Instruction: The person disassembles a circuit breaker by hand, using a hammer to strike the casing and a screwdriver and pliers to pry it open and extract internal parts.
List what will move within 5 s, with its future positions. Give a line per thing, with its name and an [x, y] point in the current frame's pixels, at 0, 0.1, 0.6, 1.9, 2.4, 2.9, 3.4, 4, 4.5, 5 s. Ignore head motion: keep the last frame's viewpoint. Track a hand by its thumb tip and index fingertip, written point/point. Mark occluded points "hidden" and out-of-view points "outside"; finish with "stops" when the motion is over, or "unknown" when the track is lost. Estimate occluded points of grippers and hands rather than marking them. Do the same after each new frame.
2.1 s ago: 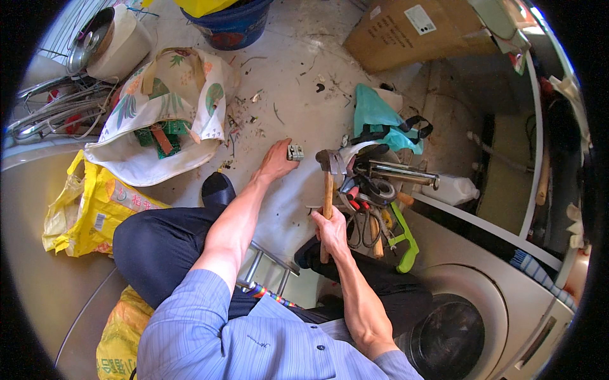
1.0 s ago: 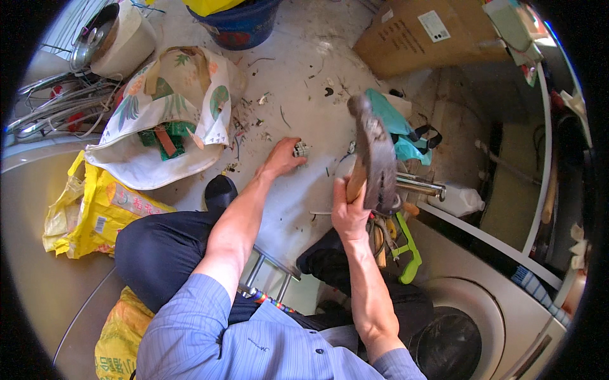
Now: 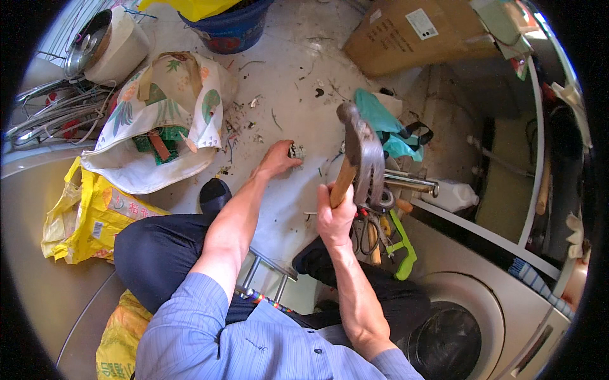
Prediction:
claw hammer with wooden handle: [350, 167] [328, 177] [322, 186] [337, 196] [391, 223] [376, 230] [380, 214] [382, 212] [384, 207] [370, 197]
white circuit breaker: [296, 151] [301, 151] [303, 157] [297, 143] [336, 241] [333, 245] [326, 232] [325, 232] [331, 227] [318, 196]
left hand: [300, 161]/[295, 146] [305, 163]/[300, 147] [304, 163]/[296, 141] [299, 159]/[295, 128] [326, 262]/[340, 211] [317, 264]/[330, 214] [315, 210]/[326, 210] [320, 248]/[333, 199] [322, 259]/[338, 194] [323, 223]/[322, 171]
right hand: [321, 188]/[329, 185] [314, 199]/[320, 195] [313, 196]/[321, 194] [321, 213]/[326, 218] [362, 244]/[361, 240] [355, 246]/[355, 245] [342, 240]/[351, 234] [352, 234]/[353, 232] [349, 229]/[355, 218] [344, 216]/[351, 206]

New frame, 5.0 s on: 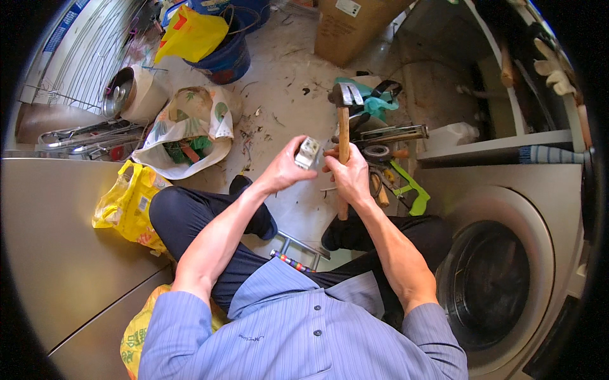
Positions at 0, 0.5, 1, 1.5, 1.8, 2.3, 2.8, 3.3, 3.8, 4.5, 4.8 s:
claw hammer with wooden handle: [344, 138] [324, 173] [317, 147] [304, 122] [318, 133] [336, 130] [341, 111] [318, 119] [314, 153] [322, 178] [319, 177]
white circuit breaker: [306, 153] [291, 147] [294, 147] [297, 148] [299, 146] [299, 148] [297, 149] [297, 148] [301, 149] stops
left hand: [315, 172]/[305, 136] [298, 158]/[284, 136] [292, 156]/[287, 133] [293, 155]/[290, 140] [298, 153]/[295, 139] [297, 156]/[292, 139] [294, 154]/[290, 142] [297, 154]/[291, 140] [300, 159]/[294, 142] [298, 172]/[287, 155] [300, 164]/[293, 138]
right hand: [327, 158]/[333, 151] [318, 192]/[325, 189] [309, 163]/[316, 158] [296, 141]/[304, 138] [308, 153]/[314, 149] [303, 147]/[308, 145] [301, 135]/[308, 132] [305, 138]/[312, 136] [308, 172]/[316, 171] [313, 194]/[318, 196] [312, 194]/[317, 196]

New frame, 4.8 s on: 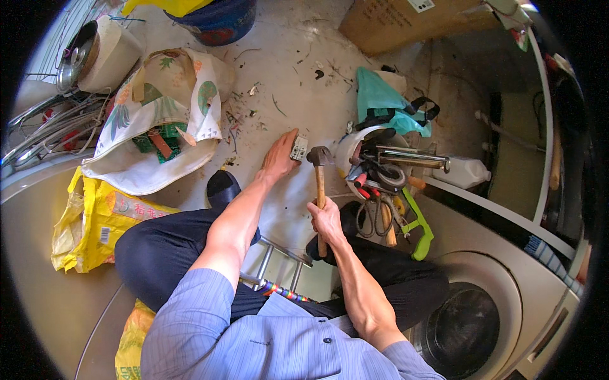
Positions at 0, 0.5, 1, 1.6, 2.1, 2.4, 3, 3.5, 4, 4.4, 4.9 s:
claw hammer with wooden handle: [320, 186] [323, 177] [413, 181] [351, 175] [340, 159] [330, 167] [324, 164] [343, 160] [340, 150] [327, 175] [332, 174]
white circuit breaker: [299, 148] [300, 144] [301, 143] [302, 142] [300, 143] [299, 138] [299, 154] [304, 144] [297, 142] [297, 149] [286, 139]
left hand: [297, 161]/[295, 130] [298, 152]/[297, 128] [295, 147]/[294, 131] [296, 146]/[296, 130] [302, 159]/[285, 128] [308, 154]/[290, 139] [308, 153]/[295, 142] [306, 153]/[296, 138] [295, 152]/[289, 136] [296, 155]/[291, 139] [286, 132]/[290, 132]
right hand: [309, 205]/[314, 207] [313, 196]/[319, 198] [339, 171]/[345, 171] [325, 180]/[331, 180] [327, 176]/[332, 178] [321, 184]/[326, 183] [316, 177]/[322, 175] [329, 177]/[334, 175] [324, 171]/[329, 170] [316, 185]/[322, 186] [320, 190]/[324, 191]

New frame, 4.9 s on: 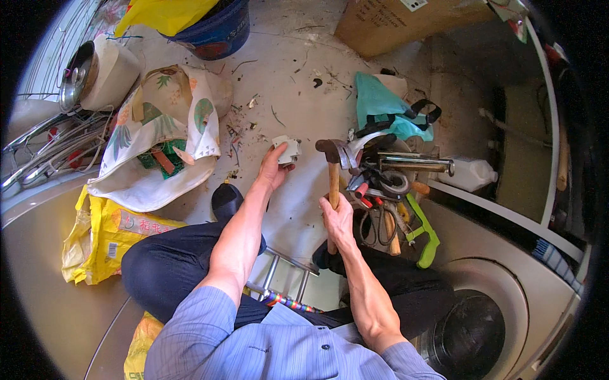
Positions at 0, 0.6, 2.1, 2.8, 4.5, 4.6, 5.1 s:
claw hammer with wooden handle: [333, 182] [319, 187] [312, 176] [308, 181] [293, 214] stops
white circuit breaker: [286, 150] [282, 147] [281, 155] [277, 142] [305, 100] [310, 99] [349, 185]
left hand: [285, 143]/[289, 142] [275, 141]/[280, 138] [273, 140]/[280, 149] [274, 146]/[266, 136] [300, 94]/[309, 96] [305, 92]/[314, 96] [352, 154]/[373, 159]
right hand: [321, 200]/[325, 200] [311, 205]/[314, 206] [306, 195]/[312, 191] [304, 198]/[310, 193] [297, 215]/[305, 209] [305, 212]/[312, 205] [429, 191]/[432, 182]

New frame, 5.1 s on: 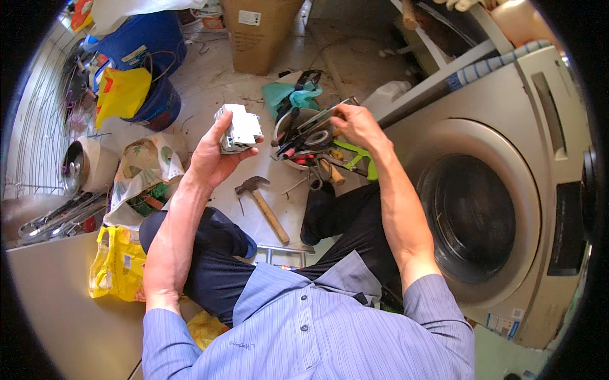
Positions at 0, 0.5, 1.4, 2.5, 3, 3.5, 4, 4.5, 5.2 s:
white circuit breaker: [239, 128] [241, 132] [240, 125] [254, 129] [243, 125] [216, 142] [209, 148] [218, 148] [230, 155]
red and black pliers: hidden hidden hidden hidden [383, 238] [271, 176] [272, 151] [271, 150] [276, 158]
left hand: [224, 109]/[247, 110] [230, 124]/[242, 116] [233, 113]/[241, 109] [252, 127]/[258, 117] [236, 117]/[244, 111] [210, 135]/[217, 132] [209, 145]/[204, 138] [222, 143]/[212, 139] [245, 161]/[225, 150]
right hand: [334, 121]/[336, 115] [305, 154]/[305, 149] unknown

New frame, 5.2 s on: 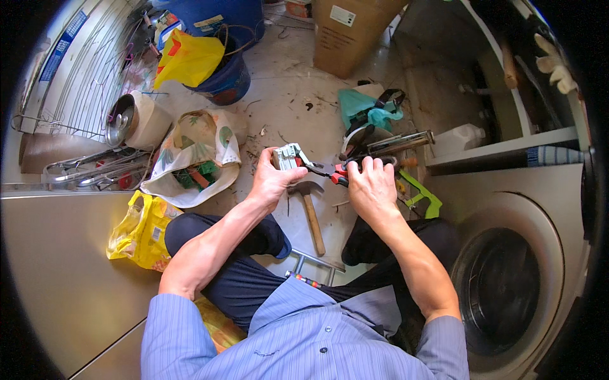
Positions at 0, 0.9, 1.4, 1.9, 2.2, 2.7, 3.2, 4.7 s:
white circuit breaker: [290, 159] [298, 202] [297, 197] [291, 197] [281, 189] [276, 173] [262, 148] [277, 152]
red and black pliers: [338, 176] [364, 204] [365, 202] [366, 202] [366, 201] [359, 202] [325, 208] [319, 200]
breaker casing half with red part: hidden [323, 203] [323, 198] [323, 198] [321, 191] [315, 187] [297, 190] [290, 184]
left hand: [305, 170]/[286, 151] [301, 211]/[313, 200] [299, 214]/[312, 193] [288, 213]/[309, 190] [273, 196]/[303, 183] [273, 177]/[291, 160] [246, 135]/[277, 129] [270, 149]/[285, 130]
right hand: [356, 178]/[357, 170] [376, 212]/[378, 205] [381, 207]/[376, 198] [378, 205]/[371, 198] [367, 210]/[364, 201] [360, 211]/[358, 199] [326, 217]/[331, 213] [318, 212]/[316, 216]

